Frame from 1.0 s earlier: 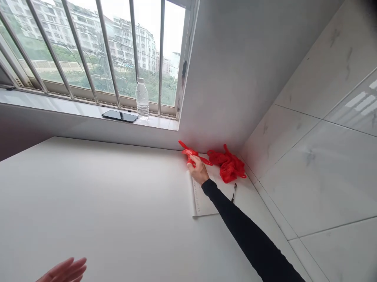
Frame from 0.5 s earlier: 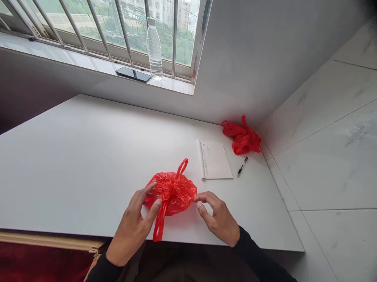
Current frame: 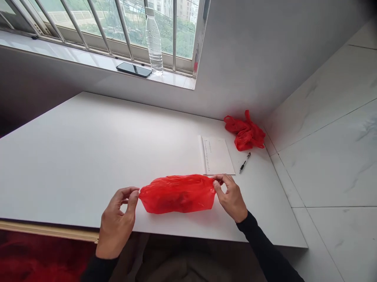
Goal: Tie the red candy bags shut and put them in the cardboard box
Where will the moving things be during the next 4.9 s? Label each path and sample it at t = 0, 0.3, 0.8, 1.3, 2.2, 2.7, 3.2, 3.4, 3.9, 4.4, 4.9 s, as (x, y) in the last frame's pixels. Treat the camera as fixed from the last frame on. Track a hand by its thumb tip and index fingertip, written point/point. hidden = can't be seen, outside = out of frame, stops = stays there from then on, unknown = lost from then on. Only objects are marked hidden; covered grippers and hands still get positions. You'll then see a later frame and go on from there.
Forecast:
red plastic candy bag: (177, 195) (183, 197) (179, 197) (175, 198) (178, 196) (171, 197) (169, 204) (166, 204) (166, 212) (171, 224) (172, 223)
left hand: (140, 192)/(140, 189) (162, 193)/(163, 189) (162, 196)/(163, 191) (170, 215)/(150, 179) (156, 212)/(142, 184) (151, 208)/(141, 193) (134, 219)/(137, 227) (122, 217)/(126, 217) (134, 216)/(129, 191) (145, 220)/(143, 195) (146, 218)/(144, 192)
right hand: (214, 182)/(209, 181) (205, 187)/(203, 184) (196, 199)/(186, 190) (183, 211)/(185, 215) (183, 207)/(182, 181) (184, 205)/(172, 193) (178, 203)/(177, 195) (182, 200)/(178, 197) (184, 207)/(178, 198) (185, 233)/(178, 219) (193, 223)/(185, 220)

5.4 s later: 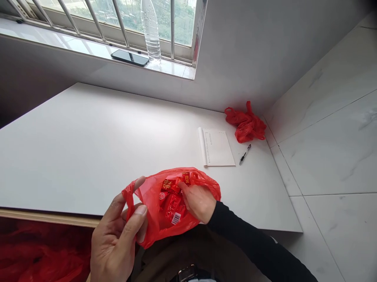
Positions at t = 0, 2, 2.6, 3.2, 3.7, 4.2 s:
red plastic candy bag: (173, 204) (169, 254) (166, 224) (170, 220) (175, 221) (165, 205)
left hand: (146, 205)/(140, 181) (185, 201)/(195, 217) (176, 193)/(176, 199) (157, 193)/(170, 182) (162, 200)/(170, 190) (118, 221)/(124, 232)
right hand: (188, 195)/(180, 185) (194, 209)/(181, 186) (181, 200)/(177, 178) (179, 188)/(171, 180) (178, 180)/(177, 184) (202, 183)/(202, 185)

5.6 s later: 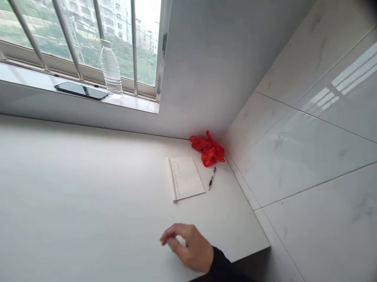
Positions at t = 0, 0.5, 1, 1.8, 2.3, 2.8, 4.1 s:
red plastic candy bag: (209, 157) (207, 153) (186, 195) (154, 242) (152, 247) (158, 241) (151, 260)
right hand: (170, 242)/(159, 243) (204, 153)/(206, 151) (186, 219)/(191, 195) (192, 214)/(189, 210) (194, 211)/(192, 214) (188, 220)/(186, 222) (176, 225)/(172, 226)

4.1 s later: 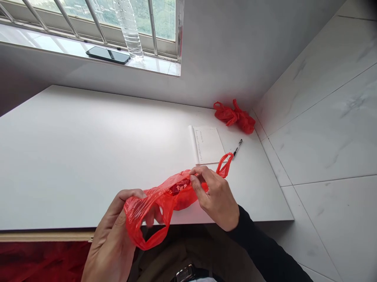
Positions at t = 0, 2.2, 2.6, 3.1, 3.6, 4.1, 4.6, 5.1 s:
red plastic candy bag: (174, 197) (174, 204) (170, 209) (167, 209) (168, 208) stops
right hand: (195, 177)/(191, 178) (194, 185)/(192, 186) (184, 204)/(174, 193) (185, 197)/(175, 187) (181, 201)/(171, 183) (181, 210)/(167, 194) unknown

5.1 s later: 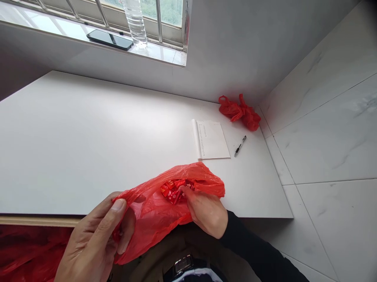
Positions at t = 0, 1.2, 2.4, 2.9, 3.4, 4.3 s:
left hand: (122, 207)/(123, 231) (126, 202)/(131, 223) (126, 201)/(125, 228) (127, 200)/(125, 230) (128, 198)/(126, 226) (129, 200)/(131, 224)
right hand: (192, 201)/(181, 190) (187, 197)/(183, 186) (193, 198)/(186, 204) (188, 194)/(185, 203) (179, 197)/(191, 207) (185, 201)/(177, 192)

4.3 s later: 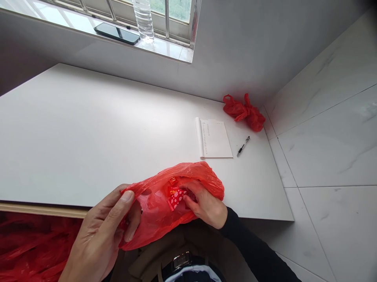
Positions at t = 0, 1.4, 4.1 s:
red plastic candy bag: (171, 199) (173, 198) (189, 192)
left hand: (134, 192)/(135, 217) (133, 193)/(132, 220) (146, 216)/(144, 206)
right hand: (187, 197)/(179, 188) (190, 179)/(185, 184) (216, 182)/(209, 172)

